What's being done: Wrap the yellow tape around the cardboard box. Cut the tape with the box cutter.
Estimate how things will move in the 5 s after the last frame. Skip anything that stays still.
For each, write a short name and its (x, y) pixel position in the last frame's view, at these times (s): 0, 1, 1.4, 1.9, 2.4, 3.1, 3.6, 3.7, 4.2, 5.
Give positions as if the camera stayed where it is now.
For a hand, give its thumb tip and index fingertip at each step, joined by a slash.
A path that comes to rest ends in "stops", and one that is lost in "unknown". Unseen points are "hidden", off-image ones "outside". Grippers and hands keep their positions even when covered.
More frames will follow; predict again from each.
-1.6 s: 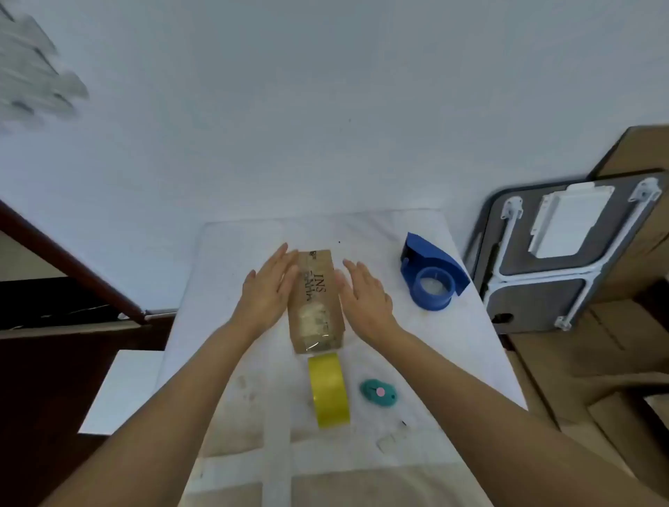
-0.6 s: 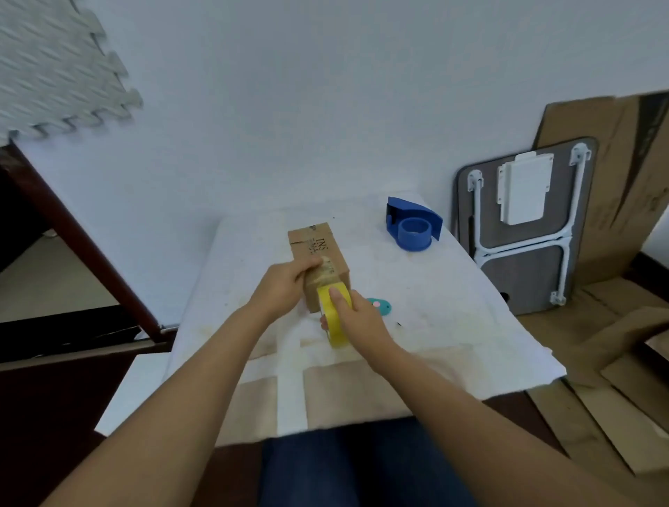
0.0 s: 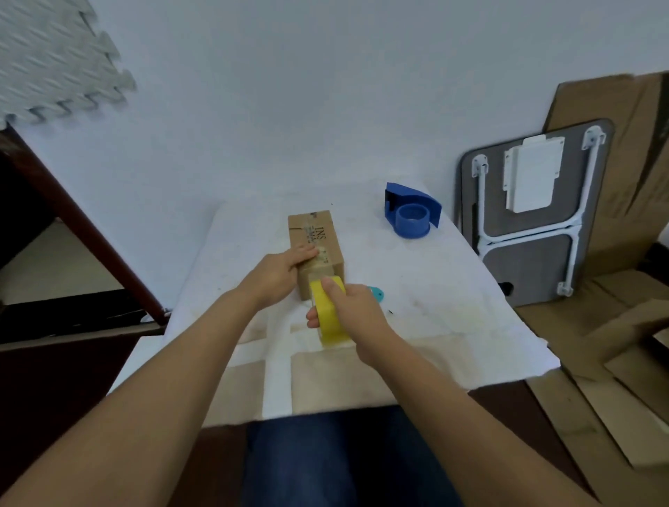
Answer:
yellow tape roll: (328, 310) (325, 325) (322, 327) (324, 327) (320, 327) (324, 317) stops
teal box cutter: (375, 294) (375, 294) (375, 294) (375, 294) (375, 294) (375, 294) (375, 294) (375, 294) (366, 295) (368, 276)
left hand: (292, 265)/(316, 250) (318, 259)/(319, 249) (322, 274)/(319, 249) (324, 270)/(319, 250) (322, 270)/(319, 251) (321, 279)/(319, 251) (320, 278)/(319, 253) (318, 278)/(320, 252) (320, 277)/(320, 249) (284, 266)/(290, 266)
right hand: (326, 279)/(318, 300) (319, 284)/(311, 303) (321, 290)/(311, 309) (323, 288)/(309, 307) (324, 292)/(309, 303) (329, 275)/(328, 248) (325, 278)/(321, 251) (327, 277)/(323, 251) (365, 293)/(372, 287) (369, 273)/(358, 276)

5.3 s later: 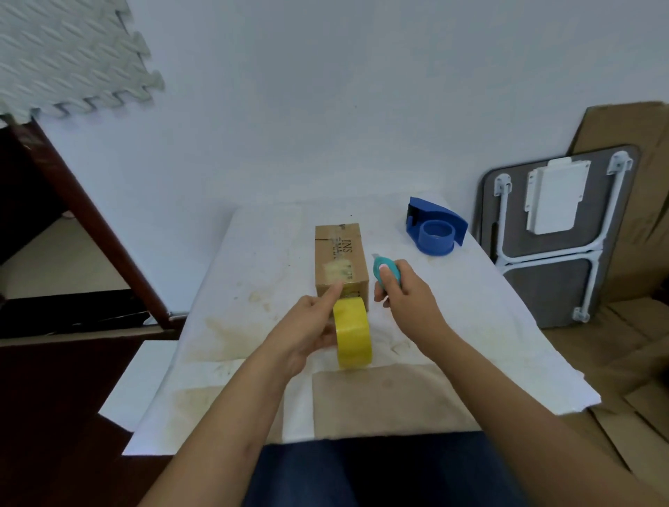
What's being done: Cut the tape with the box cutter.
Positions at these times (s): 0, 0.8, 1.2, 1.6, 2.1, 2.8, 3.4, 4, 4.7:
yellow tape roll: (352, 332) (342, 335) (347, 336) (344, 339) (334, 350) stops
teal box cutter: (386, 271) (354, 281) (357, 279) (357, 280) (357, 278) (353, 267) (357, 292) (348, 300) (344, 302)
left hand: (343, 281)/(352, 305) (343, 293)/(349, 306) (350, 299)/(363, 311) (350, 299)/(359, 313) (348, 312)/(355, 326) (343, 307)/(357, 315) stops
right hand: (384, 263)/(379, 275) (351, 277)/(350, 275) (354, 274)/(351, 276) (353, 277)/(350, 273) (351, 273)/(351, 274) (349, 263)/(350, 268) (350, 292)/(362, 296) (345, 298)/(353, 298) (349, 300)/(352, 301)

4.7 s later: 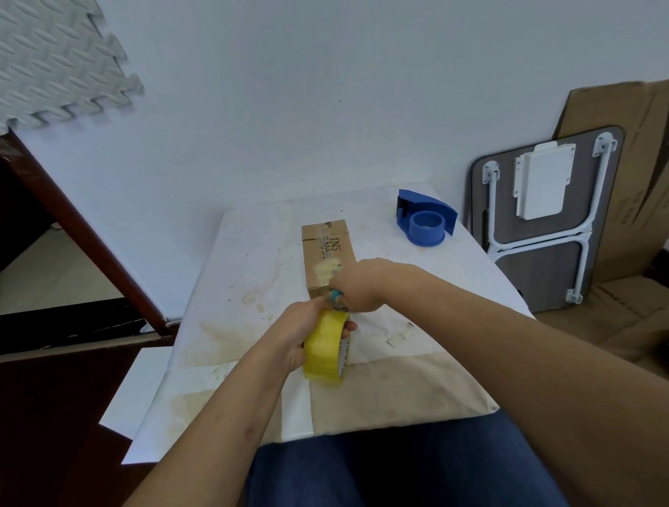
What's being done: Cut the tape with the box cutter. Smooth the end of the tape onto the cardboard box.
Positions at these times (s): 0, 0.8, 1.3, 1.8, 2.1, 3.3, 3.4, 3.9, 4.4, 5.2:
yellow tape roll: (326, 346) (321, 351) (321, 352) (315, 361) (330, 344) (429, 282) (422, 280) (424, 282) stops
teal box cutter: (337, 298) (355, 266) (342, 265) (357, 256) (408, 274) (443, 312) stops
left hand: (336, 305)/(346, 313) (330, 312)/(339, 317) (332, 310)/(341, 317) (331, 318)/(332, 318) (347, 308)/(349, 305) (435, 282)/(440, 286) (443, 292)/(445, 293) (441, 298)/(459, 285) (403, 266)/(419, 254) (319, 273)/(339, 263)
right hand: (342, 296)/(345, 296) (349, 266)/(361, 271) (339, 263)/(345, 252) (352, 250)/(351, 254) (410, 268)/(408, 274) (479, 293)/(462, 289) (483, 294)/(465, 290) (483, 297)/(467, 293) (476, 284)/(457, 268) (339, 306)/(337, 305)

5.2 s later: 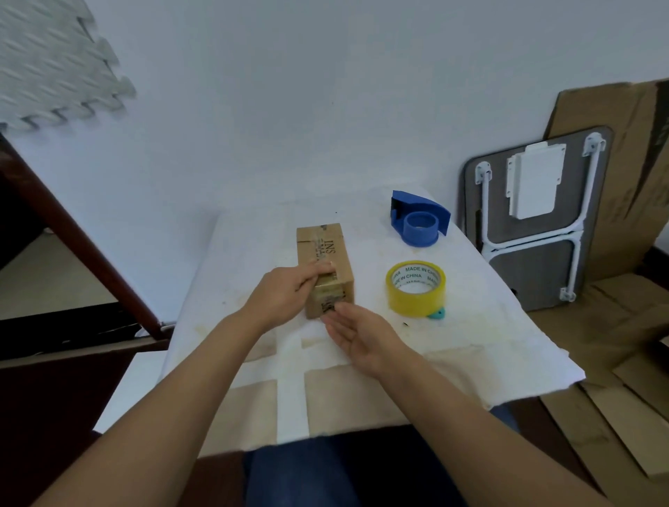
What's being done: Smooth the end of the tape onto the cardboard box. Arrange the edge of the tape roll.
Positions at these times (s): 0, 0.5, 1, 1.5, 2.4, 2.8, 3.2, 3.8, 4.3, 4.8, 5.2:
yellow tape roll: (416, 289) (416, 289) (416, 289) (416, 289) (416, 289) (416, 289) (416, 289) (416, 289) (420, 283) (409, 289) (387, 329)
small cardboard box: (325, 269) (325, 268) (325, 269) (325, 268) (324, 269) (324, 269) (324, 268) (321, 248) stops
left hand: (313, 274)/(333, 265) (312, 278)/(334, 266) (326, 280)/(336, 268) (330, 291)/(333, 270) (325, 303)/(332, 269) (324, 302)/(332, 266) (329, 300)/(334, 266) (331, 265)/(332, 235) (433, 305)/(452, 262) (425, 287)/(414, 237) (396, 303)/(391, 285)
right hand: (333, 307)/(331, 306) (334, 303)/(331, 305) (336, 304)/(335, 310) (337, 304)/(334, 308) (325, 297)/(331, 265) (336, 304)/(330, 261) (358, 294)/(330, 259) (453, 250)/(444, 233) (462, 298)/(455, 280) (422, 280)/(421, 274) (394, 295)/(390, 294)

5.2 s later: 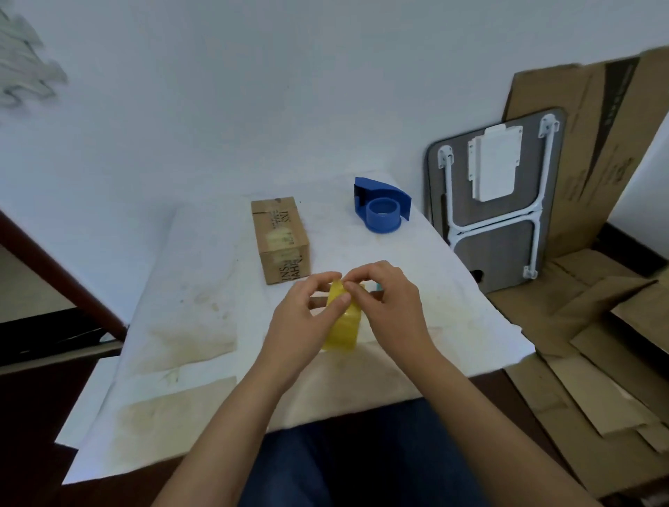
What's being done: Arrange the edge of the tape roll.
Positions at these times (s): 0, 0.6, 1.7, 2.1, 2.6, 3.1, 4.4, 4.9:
yellow tape roll: (342, 318) (326, 328) (330, 326) (328, 327) (327, 329) (325, 333) (330, 330) (331, 330)
left hand: (348, 291)/(345, 273) (317, 297)/(322, 296) (319, 294)/(323, 295) (320, 294)/(323, 293) (321, 295)/(324, 281) (324, 292)/(325, 279) (323, 297)/(329, 286) (322, 298)/(329, 287)
right hand: (348, 283)/(344, 282) (321, 309)/(345, 286) (327, 304)/(336, 287) (336, 294)/(335, 294) (340, 288)/(336, 288) (336, 291)/(332, 278) (339, 295)/(331, 287) (338, 292)/(333, 292)

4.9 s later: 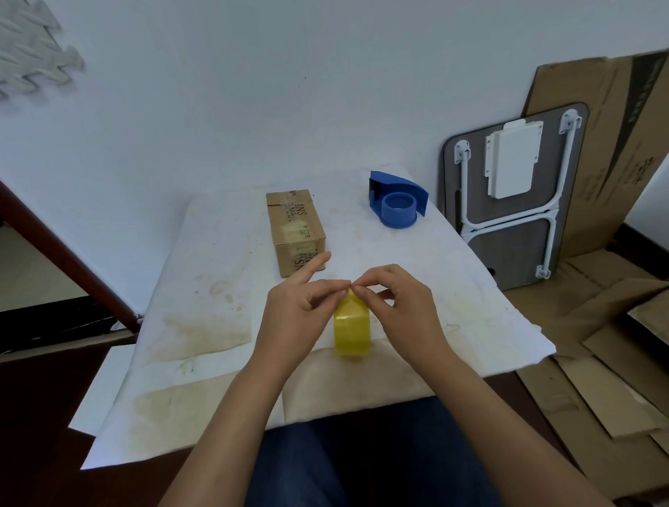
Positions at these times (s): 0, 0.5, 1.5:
right hand: (358, 286)/(353, 286) (352, 291)/(357, 266) (363, 298)/(364, 280)

